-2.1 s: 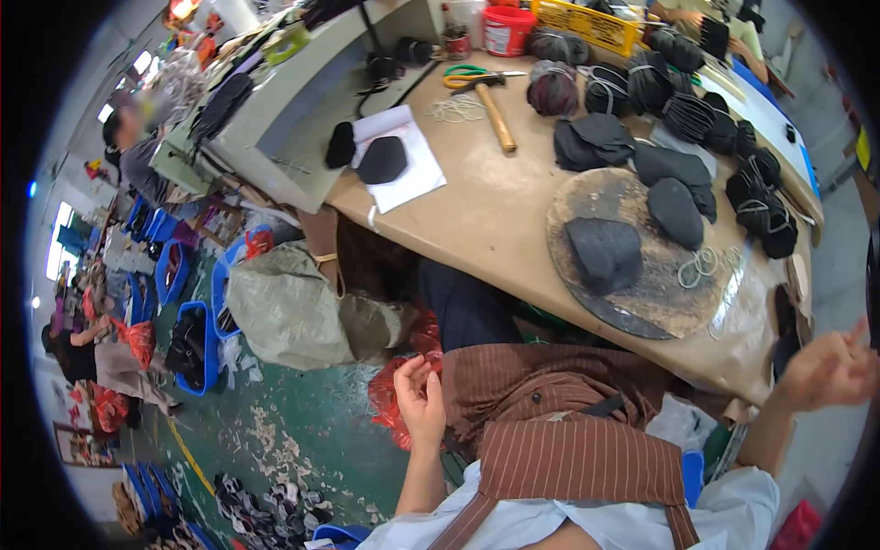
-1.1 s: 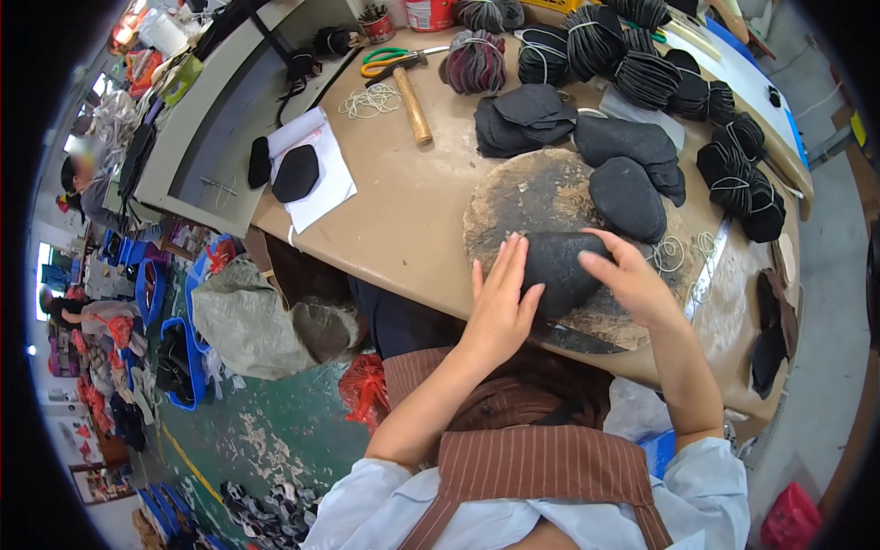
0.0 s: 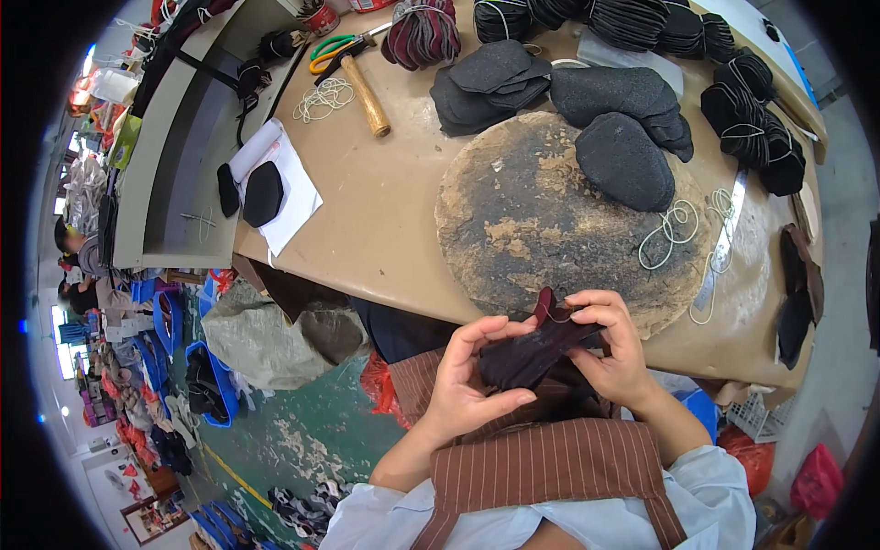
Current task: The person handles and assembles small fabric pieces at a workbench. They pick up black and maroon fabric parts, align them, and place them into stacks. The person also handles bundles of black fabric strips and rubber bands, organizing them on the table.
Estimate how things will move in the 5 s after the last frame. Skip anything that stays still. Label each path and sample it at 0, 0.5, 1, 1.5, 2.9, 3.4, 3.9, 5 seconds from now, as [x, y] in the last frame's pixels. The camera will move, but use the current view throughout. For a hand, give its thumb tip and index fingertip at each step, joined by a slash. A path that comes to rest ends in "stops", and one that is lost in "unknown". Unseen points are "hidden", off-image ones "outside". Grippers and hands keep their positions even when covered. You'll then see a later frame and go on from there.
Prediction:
stack of black fabric pieces: [536, 346] [507, 324] [504, 318] [481, 241] [467, 208] stops
bundle of maroon fabric pieces: [421, 34] [421, 34] [421, 34] [421, 34] [448, 290] [464, 420] [519, 430] [378, 388]
white elastic band: [418, 22] [418, 22] [418, 22] [418, 22] [464, 283] [511, 381] [580, 423] [709, 224]
left hand: [533, 403]/[504, 315] [493, 347]/[447, 291] [476, 320]/[415, 258] [469, 258]/[415, 222] [450, 328]/[402, 237] [499, 460]/[397, 378] [521, 463]/[495, 401] [351, 427]/[362, 374]
right hand: [563, 349]/[575, 318] [527, 365]/[541, 295] [546, 362]/[534, 294] [632, 347]/[615, 307] [667, 316]/[665, 228] [519, 442]/[450, 376] [553, 475]/[570, 426] [690, 281]/[720, 243]

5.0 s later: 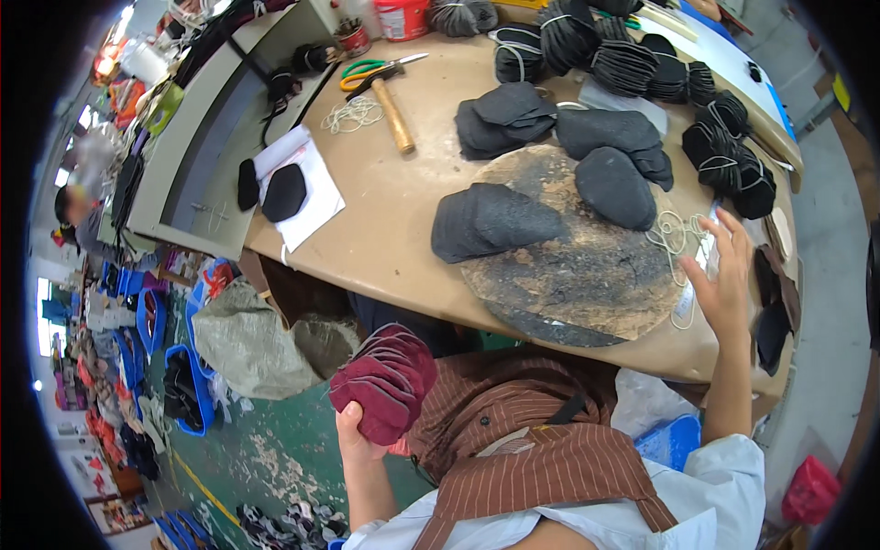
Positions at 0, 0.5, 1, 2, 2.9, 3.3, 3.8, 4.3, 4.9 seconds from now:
bundle of maroon fabric pieces: [385, 381] [600, 318] [722, 260] [746, 268] [759, 248] [737, 242] [734, 236] [737, 238] [730, 245]
white elastic band: [687, 241] [690, 210] stops
black fabric piece: [285, 192] [285, 192] [285, 192] [222, 179] [239, 203] stops
left hand: [358, 414]/[369, 367] [607, 358]/[558, 260] [528, 258]/[524, 211] [224, 188]/[224, 182] [374, 285]/[358, 246] [470, 360]/[453, 330] [495, 372]/[485, 343] [500, 383]/[499, 364] [516, 378]/[518, 362]
right hand: [672, 281]/[695, 249] [609, 366]/[634, 267] [743, 252]/[738, 251] [756, 272]/[757, 267] [772, 252]/[764, 239] [762, 243]/[768, 228] [760, 237]/[766, 224] [772, 248]/[768, 237] [683, 292]/[683, 283]

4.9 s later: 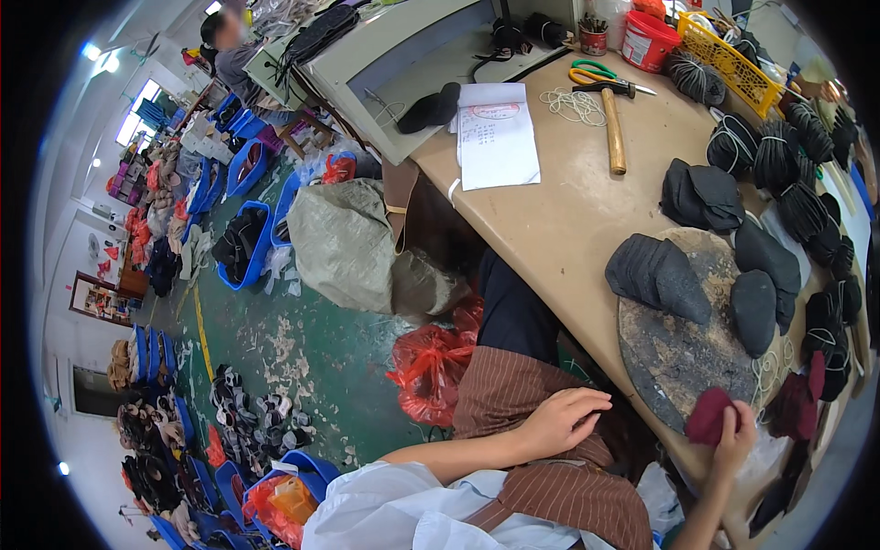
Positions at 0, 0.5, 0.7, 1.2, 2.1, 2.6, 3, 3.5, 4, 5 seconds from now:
stack of black fabric pieces: [657, 278] [657, 278] [657, 278] [657, 278] [672, 281] [667, 277] [668, 277] [660, 282] [645, 299] [650, 242]
maroon quilted fabric piece: [710, 417] [716, 411] [716, 411] [714, 416] [721, 411] [719, 409] [718, 413] [712, 423] [711, 440] [713, 425]
left hand: [595, 418]/[606, 405] [610, 418]/[622, 406] [614, 416]/[626, 404] [617, 386]/[627, 374] [635, 291]/[662, 285] [640, 287]/[660, 284] [642, 289]/[660, 285] [631, 308]/[654, 305] [611, 335]/[632, 332] [691, 316]/[720, 310]
right hand: [748, 423]/[751, 416] [737, 413]/[738, 408] [736, 415]/[739, 409] [723, 418]/[737, 407] [733, 414]/[739, 404] [732, 411]/[736, 402] [726, 420]/[734, 413] [722, 430]/[734, 423] [724, 443]/[734, 441] [721, 432]/[733, 428]

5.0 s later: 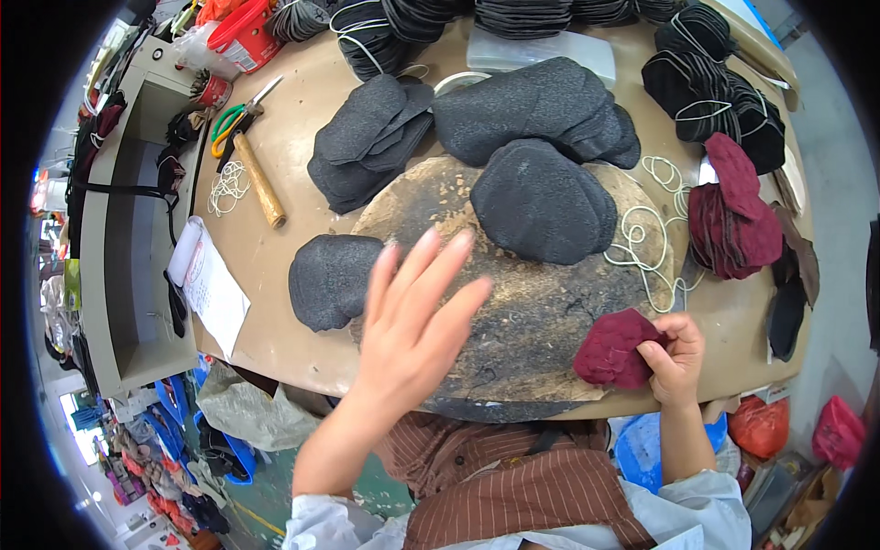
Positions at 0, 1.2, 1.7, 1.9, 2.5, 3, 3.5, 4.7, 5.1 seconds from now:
maroon quilted fabric piece: [619, 349] [615, 347] [638, 364] [541, 379] [543, 366] [543, 365] [540, 365] [532, 365] [519, 348]
black fabric piece: [533, 202] [498, 228] [506, 373] stops
left hand: [452, 303]/[470, 279] [498, 273]/[503, 244] [532, 435]/[524, 399] [522, 434]/[520, 403] [506, 432]/[513, 409] [528, 447]/[512, 411] [540, 448]/[530, 399] [554, 406]/[542, 357] [537, 378]/[523, 352]
right hand: [637, 348]/[652, 329] [635, 346]/[645, 324] [652, 346]/[659, 336] [562, 356]/[566, 344] [558, 351]/[565, 339] [556, 351]/[563, 337] [549, 350]/[557, 341] [620, 354]/[612, 341] [585, 387]/[578, 380]

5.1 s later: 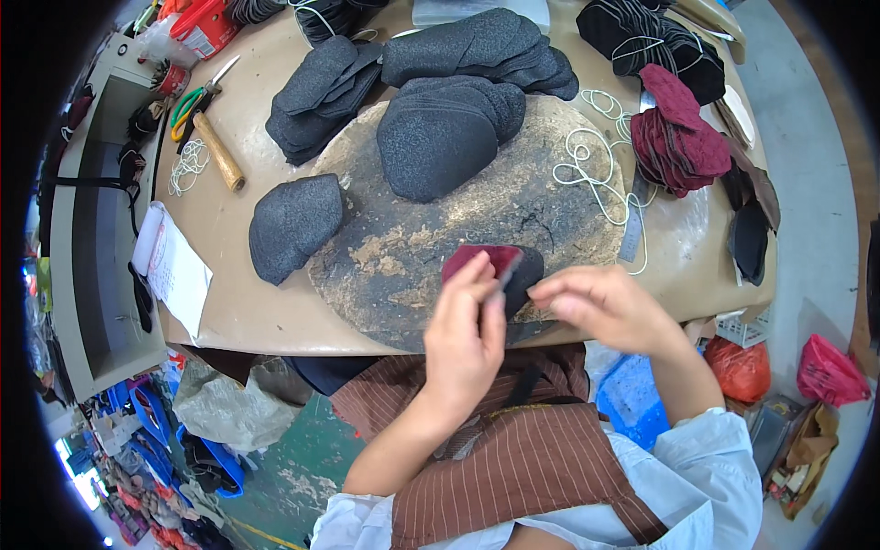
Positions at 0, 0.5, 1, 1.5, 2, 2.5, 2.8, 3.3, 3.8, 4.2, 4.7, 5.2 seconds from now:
maroon quilted fabric piece: [481, 268] [498, 289] [502, 282] [335, 302] stops
maroon quilted fabric piece: [671, 96] [671, 96] [671, 96] [653, 150] [590, 238] [592, 266] [570, 308] [534, 295] [515, 290] stops
black fabric piece: [523, 275] [506, 260] [535, 299] hidden hidden hidden hidden hidden hidden hidden hidden hidden
black fabric piece: hidden hidden hidden [432, 147] [473, 231] [487, 262] stops
left hand: [504, 302]/[486, 274] [536, 369]/[513, 273] [500, 305]/[475, 239] [399, 262]/[394, 226] [466, 279]/[478, 254] [536, 336]/[520, 281] [547, 330]/[545, 313] [489, 372]/[485, 341] [493, 380]/[491, 349] [486, 368]/[495, 336] [466, 362]/[487, 330] [513, 352]/[500, 298]
right hand: [554, 300]/[546, 298] [545, 282]/[568, 288] [739, 120]/[735, 123] [666, 134]/[663, 89] [604, 239]/[590, 201] [600, 265]/[592, 200] [577, 311]/[568, 268] [533, 282]/[538, 278] [508, 281]/[518, 272] [507, 280]/[518, 270] [499, 277]/[512, 272] [498, 273]/[510, 269]

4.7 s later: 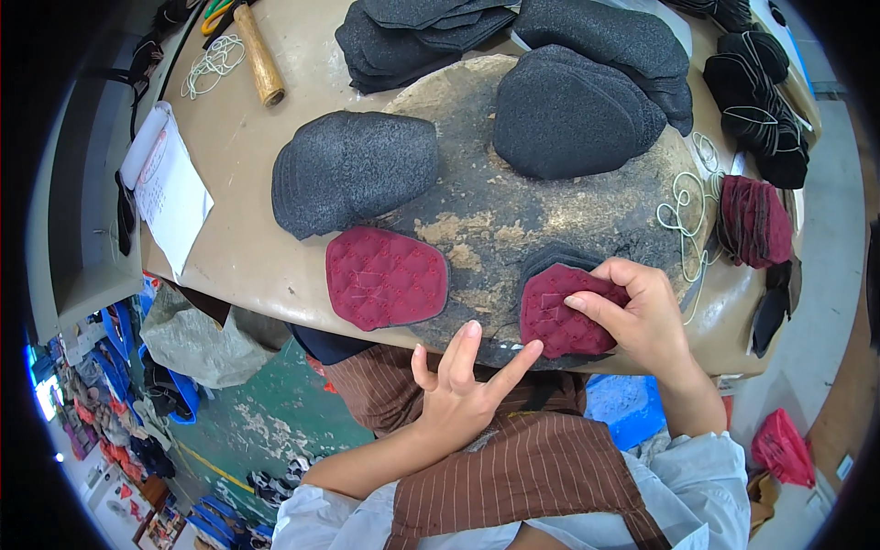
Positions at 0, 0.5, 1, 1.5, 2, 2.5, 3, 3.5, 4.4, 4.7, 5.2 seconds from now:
maroon quilted fabric piece: [571, 311] [567, 305] [564, 306] [572, 349] [373, 250] stops
maroon quilted fabric piece: hidden hidden hidden hidden [774, 231] [780, 239] [579, 303] [577, 309] [561, 320] [456, 307] [369, 282]
black fabric piece: [553, 263] [553, 263] [532, 268] [575, 300] [412, 224] hidden hidden hidden hidden hidden hidden
black fabric piece: hidden hidden hidden [551, 279] [551, 279] [551, 279] [551, 279] [551, 279] [573, 287] hidden hidden
left hand: [499, 367]/[534, 343] [546, 366]/[559, 313] [582, 375]/[591, 290] [562, 320]/[556, 303] [349, 259]/[311, 229] [538, 385]/[537, 337] [521, 376]/[534, 345] [529, 388]/[538, 362] [566, 365]/[567, 294] [432, 297]/[372, 238] [530, 380]/[544, 338]
right hand: [573, 298]/[582, 292] [573, 292]/[581, 289] [609, 299]/[622, 299] [621, 338]/[641, 306] [776, 232]/[787, 213] [786, 242]/[801, 228] [587, 290]/[592, 282] [581, 295]/[591, 282] [611, 320]/[633, 317] [705, 282]/[729, 252] [777, 220]/[788, 212]

